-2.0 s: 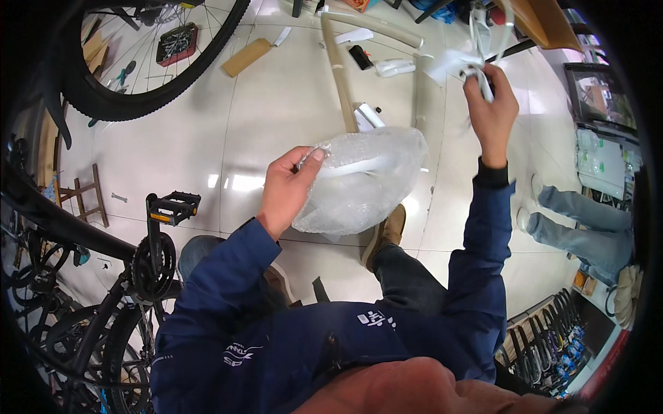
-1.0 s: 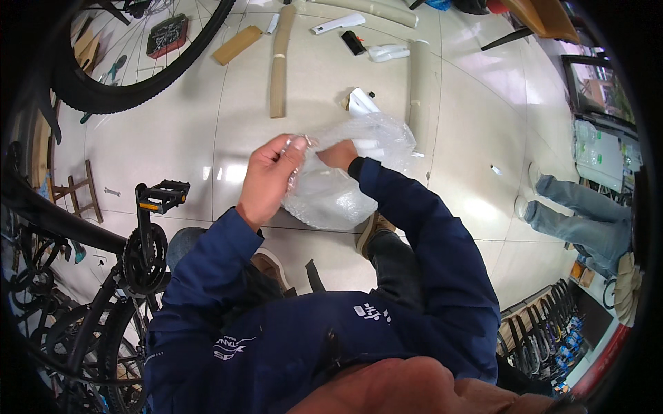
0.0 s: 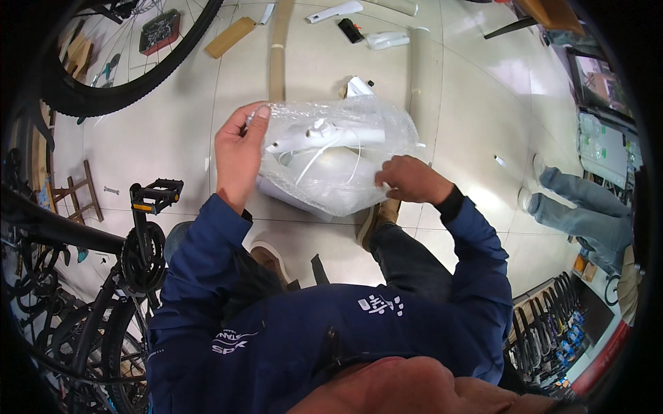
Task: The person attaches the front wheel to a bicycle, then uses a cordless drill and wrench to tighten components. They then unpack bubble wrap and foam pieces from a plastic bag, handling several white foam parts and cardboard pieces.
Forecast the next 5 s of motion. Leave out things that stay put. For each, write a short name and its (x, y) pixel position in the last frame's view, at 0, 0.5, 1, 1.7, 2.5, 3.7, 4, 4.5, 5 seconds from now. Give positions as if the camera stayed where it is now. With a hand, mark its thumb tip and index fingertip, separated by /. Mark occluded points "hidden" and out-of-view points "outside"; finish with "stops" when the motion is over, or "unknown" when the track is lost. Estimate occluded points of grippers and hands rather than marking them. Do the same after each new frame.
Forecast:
clear bubble wrap bag: (334, 155) (338, 156) (340, 159) (350, 164) (346, 142) (345, 148) (342, 147) (337, 154) (298, 153)
bunch of white zip ties and scraps: (323, 145) (339, 142) (333, 138) hidden hidden hidden hidden hidden hidden
crumpled white foam wrap: (387, 40) (387, 40) (387, 40) (387, 40) (387, 40) (380, 32) (395, 59) (356, 146) hidden
left hand: (265, 110)/(269, 108) (263, 108)/(264, 102) (254, 106)/(257, 101) (286, 157)/(288, 158) (273, 147)/(274, 149) (252, 136)/(259, 140) (254, 137)/(260, 140) (245, 130)/(254, 131) (238, 138)/(239, 133)
right hand: (391, 196)/(385, 186) (395, 220)/(392, 191) (395, 241)/(380, 235) (384, 95)/(378, 86) (353, 32)/(351, 28) (360, 41)/(358, 34) (387, 65)/(388, 52) (361, 126)/(332, 98) (304, 57)/(294, 41)

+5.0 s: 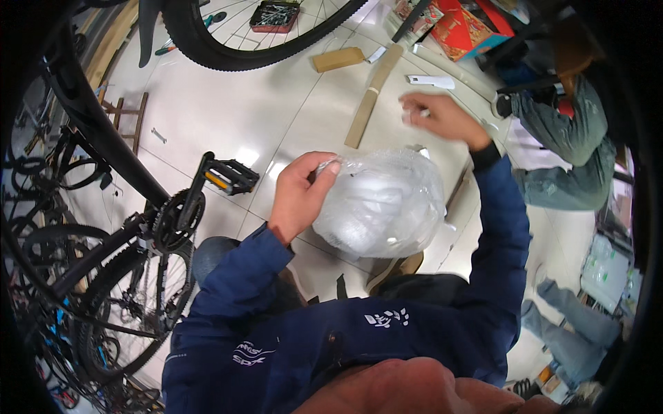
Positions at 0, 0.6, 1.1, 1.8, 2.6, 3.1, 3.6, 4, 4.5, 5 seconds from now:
clear bubble wrap bag: (378, 204) (356, 168) (359, 174) (364, 164) (333, 157) (334, 154) (336, 154) (304, 166) (336, 154) (336, 154)
small white foam strip: (377, 54) (369, 56) (378, 68) (391, 85) hidden hidden hidden hidden hidden hidden
short brown cardboard piece: (338, 59) (338, 59) (332, 66) (349, 74) stops
rolled white cardboard tube: hidden hidden hidden hidden (328, 238) (337, 240) (426, 136) (369, 178) (377, 187) (357, 185)
left hand: (335, 167)/(335, 161) (310, 201)/(308, 192) (308, 233)/(302, 226) (289, 178)/(287, 172) (261, 115)/(262, 105) (267, 121)/(268, 111) (244, 120)/(250, 113) (229, 104)/(222, 87) (316, 195)/(324, 182) (368, 198)/(372, 179)
right hand: (407, 121)/(403, 101) (368, 56)/(366, 51) (344, 48)/(342, 45) (398, 85)/(400, 84) (387, 224)/(395, 222) (361, 250)/(356, 236) (413, 170)/(412, 143) (369, 207)/(360, 200) (369, 211)/(372, 200) (367, 227)/(373, 206)

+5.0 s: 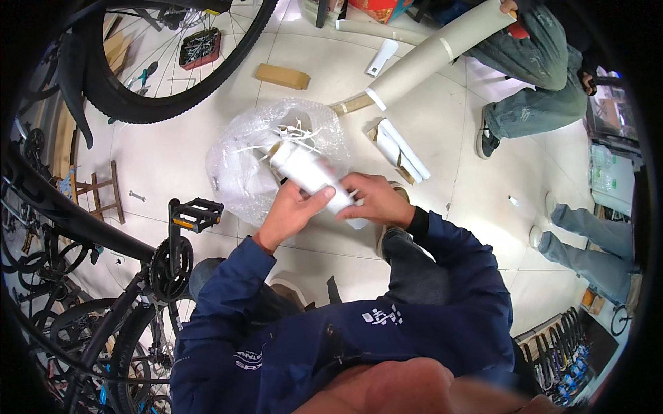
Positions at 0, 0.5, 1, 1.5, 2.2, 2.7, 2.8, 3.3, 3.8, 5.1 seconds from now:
rolled white cardboard tube: (316, 181) (296, 179) hidden hidden (308, 153) (301, 160) (301, 160) (301, 157) hidden (330, 213)
wide beige cardboard sleeve: (437, 54) (418, 74) (288, 169) (304, 161) (284, 153) (289, 160) (289, 162) (284, 169) (285, 164) (306, 172)
folded white and brown cardboard: (400, 150) (400, 150) (400, 150) (400, 150) (400, 150) (397, 146) (394, 146) (324, 130) (303, 141) (311, 130)
left hand: (330, 190)/(329, 170) (306, 170)/(301, 165) (311, 182)/(310, 166) (302, 176)/(308, 163) (335, 191)/(326, 169) (306, 173)/(306, 168) (308, 177)/(309, 171) (309, 183)/(313, 178) (319, 185)/(315, 171) (331, 193)/(324, 177)
right hand: (345, 218)/(344, 195) (423, 76)/(420, 67) (347, 213)/(325, 198) (340, 205)/(323, 190) (328, 209)/(326, 173) (400, 166)/(418, 143) (400, 172)/(416, 151) (324, 194)/(325, 171) (325, 194)/(334, 158) (327, 195)/(331, 186)

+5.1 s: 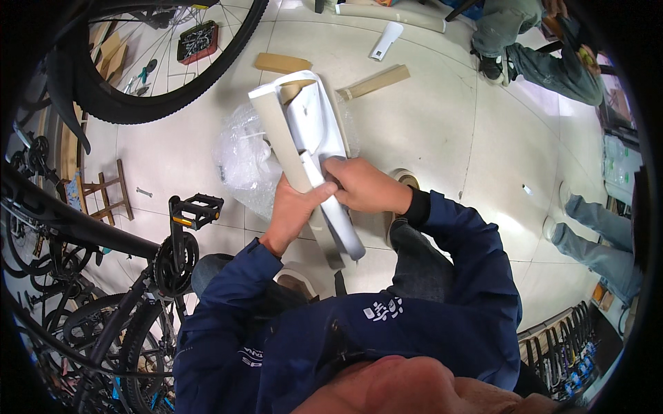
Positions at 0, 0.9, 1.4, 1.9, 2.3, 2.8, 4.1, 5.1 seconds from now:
long brown cardboard strip: (370, 84) (379, 35) (390, 58) (294, 108) (313, 107) (314, 107) (201, 130) (246, 105)
rolled white cardboard tube: (331, 205) (304, 192) (305, 185) (320, 182) (313, 196) (322, 217) (288, 207) (300, 206)
wide beige cardboard sleeve: (298, 166) (261, 156) (258, 157) (278, 161) (279, 160) (300, 170) (231, 180) (260, 162)
folded white and brown cardboard: (309, 119) (241, 110) (228, 112) (249, 106) (282, 105) (334, 115) (225, 120) (273, 105)
flat white card with black mark: (386, 40) (390, 36) (380, 56) hidden hidden hidden hidden hidden
narrow beige cardboard sleeve: (392, 14) (392, 14) (392, 14) (392, 14) (392, 14) (392, 14) (387, 12) (434, 62)
left hand: (332, 184)/(325, 167) (282, 159)/(271, 150) (273, 151)/(264, 143) (299, 151)/(294, 136) (305, 168)/(304, 151) (326, 186)/(321, 163) (259, 176)/(251, 169) (287, 173)/(281, 157)
right hand: (328, 186)/(333, 177) (377, 56)/(387, 52) (385, 84)/(396, 76) (342, 181)/(348, 147) (344, 197)/(341, 163) (342, 218)/(332, 194) (347, 28)/(346, 18) (415, 73)/(421, 85)

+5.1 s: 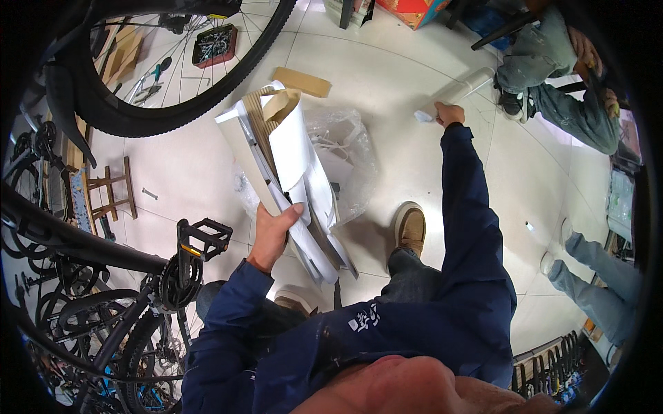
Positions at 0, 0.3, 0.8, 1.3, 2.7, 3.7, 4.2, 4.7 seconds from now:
long brown cardboard strip: (261, 135) (277, 123) (363, 140) (338, 134) hidden hidden hidden hidden
rolled white cardboard tube: (308, 240) (312, 237) (366, 252) (352, 246) (361, 257) hidden hidden hidden
wide beige cardboard sleeve: (271, 191) (281, 190) (346, 208) (336, 210) (358, 211) (365, 208) (374, 219) (381, 229)
folded white and brown cardboard: (290, 140) (307, 131) (390, 135) (358, 141) (405, 160) hidden hidden hidden
narrow beige cardboard sleeve: (456, 93) (419, 102) (408, 233) (403, 199) (395, 247) hidden hidden hidden
left hand: (298, 207)/(293, 188) (311, 205)/(310, 185) (374, 228)/(379, 212) (352, 203)/(348, 186) (377, 223)/(372, 205) (374, 218)/(370, 199) (380, 225)/(369, 197) (386, 224)/(372, 194)
right hand: (434, 101)/(439, 113) (408, 157)/(414, 147) (407, 239)/(405, 227) (405, 233)/(397, 224) (373, 248)/(387, 222) (370, 252)/(385, 220) (358, 261)/(378, 212) (368, 257)/(374, 214)

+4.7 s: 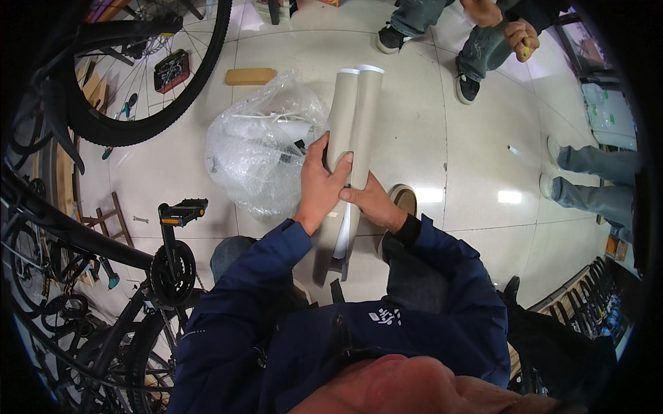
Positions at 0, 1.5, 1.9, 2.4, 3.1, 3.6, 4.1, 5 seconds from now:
clear bubble wrap bag: (265, 145) (265, 145) (265, 145) (265, 145) (265, 145) (265, 145) (265, 145) (280, 138)
wide beige cardboard sleeve: (349, 166) (365, 136) (390, 129) (398, 127) (368, 144) (374, 137) (371, 143) (295, 185)
tiny white scrap: (514, 150) (514, 150) (514, 150) (514, 150) (500, 140) (440, 122) (407, 137) hidden
left hand: (350, 157)/(330, 137) (382, 135)/(372, 126) (407, 133)/(401, 123) (405, 119)/(402, 118) (372, 145)/(374, 140) (378, 141)/(380, 131) (379, 148)/(381, 130) (315, 192)/(304, 167)
right hand: (342, 192)/(341, 159) (373, 195)/(368, 174) (414, 147)/(396, 158) (443, 138)/(425, 139) (496, 145)/(498, 143) (423, 147)/(415, 139) (400, 139)/(391, 129) (313, 76)/(303, 65)

